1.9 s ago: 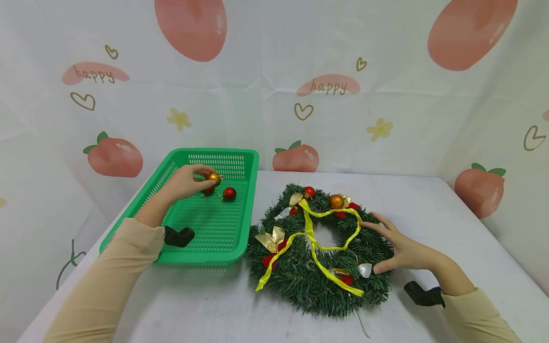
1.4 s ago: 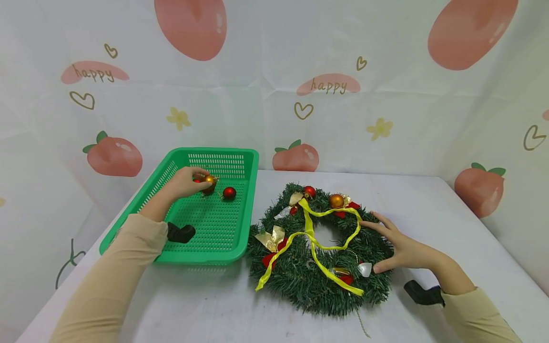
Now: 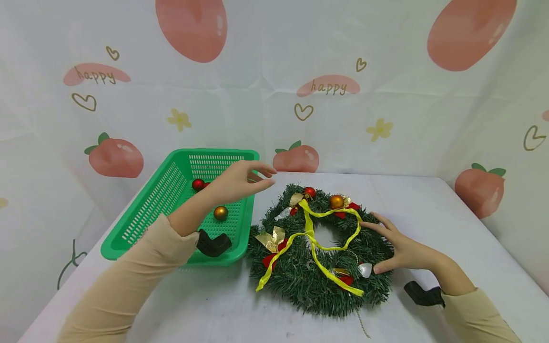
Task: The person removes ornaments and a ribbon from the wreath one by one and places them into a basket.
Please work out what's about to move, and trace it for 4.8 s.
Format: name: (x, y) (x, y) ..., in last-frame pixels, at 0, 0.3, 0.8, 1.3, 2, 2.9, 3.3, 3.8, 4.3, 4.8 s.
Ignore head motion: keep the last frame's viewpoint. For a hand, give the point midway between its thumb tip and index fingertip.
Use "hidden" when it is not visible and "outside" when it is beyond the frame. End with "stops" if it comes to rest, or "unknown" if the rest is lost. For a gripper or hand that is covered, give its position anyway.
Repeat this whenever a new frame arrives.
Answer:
red ball ornament: (310, 193) (310, 193) (310, 193) (310, 193) (309, 193) (311, 184) (310, 181) (307, 188) (302, 193) (291, 190)
left hand: (272, 180) (293, 178) (310, 173) (312, 175) (314, 193) (313, 185) (312, 183) (309, 190) (303, 194) (292, 191)

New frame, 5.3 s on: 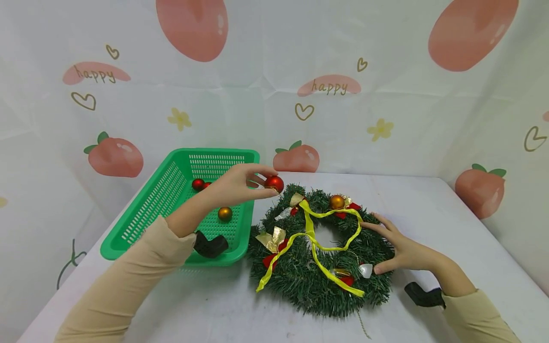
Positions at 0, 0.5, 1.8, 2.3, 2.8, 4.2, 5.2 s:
red ball ornament: (274, 185) (253, 182) (219, 179) (212, 184) (209, 188) hidden (194, 216)
left hand: (274, 187) (253, 183) (217, 178) (209, 184) (206, 187) (279, 193) (344, 189)

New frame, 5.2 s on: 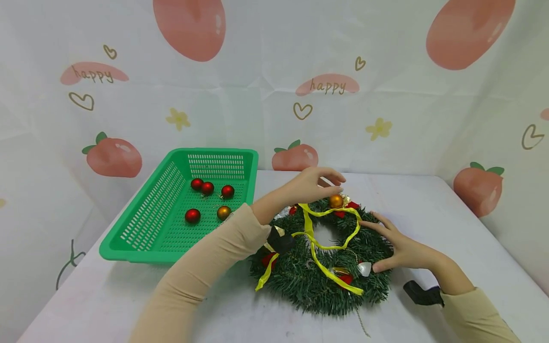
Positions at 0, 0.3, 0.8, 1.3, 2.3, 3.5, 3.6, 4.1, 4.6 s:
gold ball ornament: (335, 201) (335, 201) (336, 199) (336, 199) (337, 197) (297, 202) (293, 202) (275, 198) (251, 192)
left hand: (342, 188) (346, 187) (343, 198) (341, 201) (342, 199) (300, 203) (296, 202) (276, 198) (251, 191)

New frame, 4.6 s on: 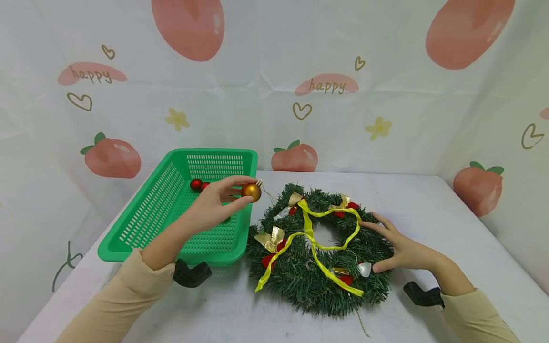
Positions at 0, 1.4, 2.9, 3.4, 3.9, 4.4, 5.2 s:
gold ball ornament: (250, 192) (211, 173) (204, 188) (210, 201) stops
left hand: (250, 192) (210, 171) (201, 184) (214, 177) (276, 207) (315, 235) (317, 245)

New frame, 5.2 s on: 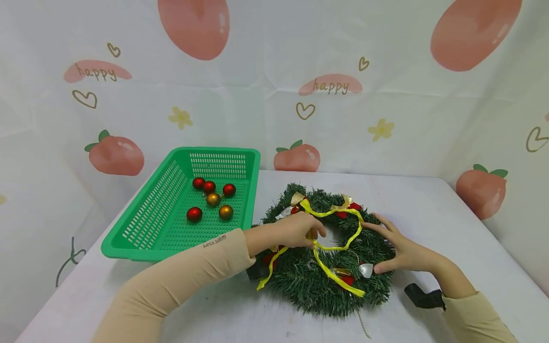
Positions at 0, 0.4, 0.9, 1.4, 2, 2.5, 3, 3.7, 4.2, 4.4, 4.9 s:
yellow ribbon: (313, 236) (319, 240) (319, 228) (309, 219) (298, 210) (301, 207) (296, 203) (278, 190) (241, 164) (229, 160) (212, 155)
left hand: (319, 245) (319, 244) (319, 229) (305, 213) (295, 198) (295, 188) (289, 174) (266, 150) (223, 117) (209, 111) (197, 114)

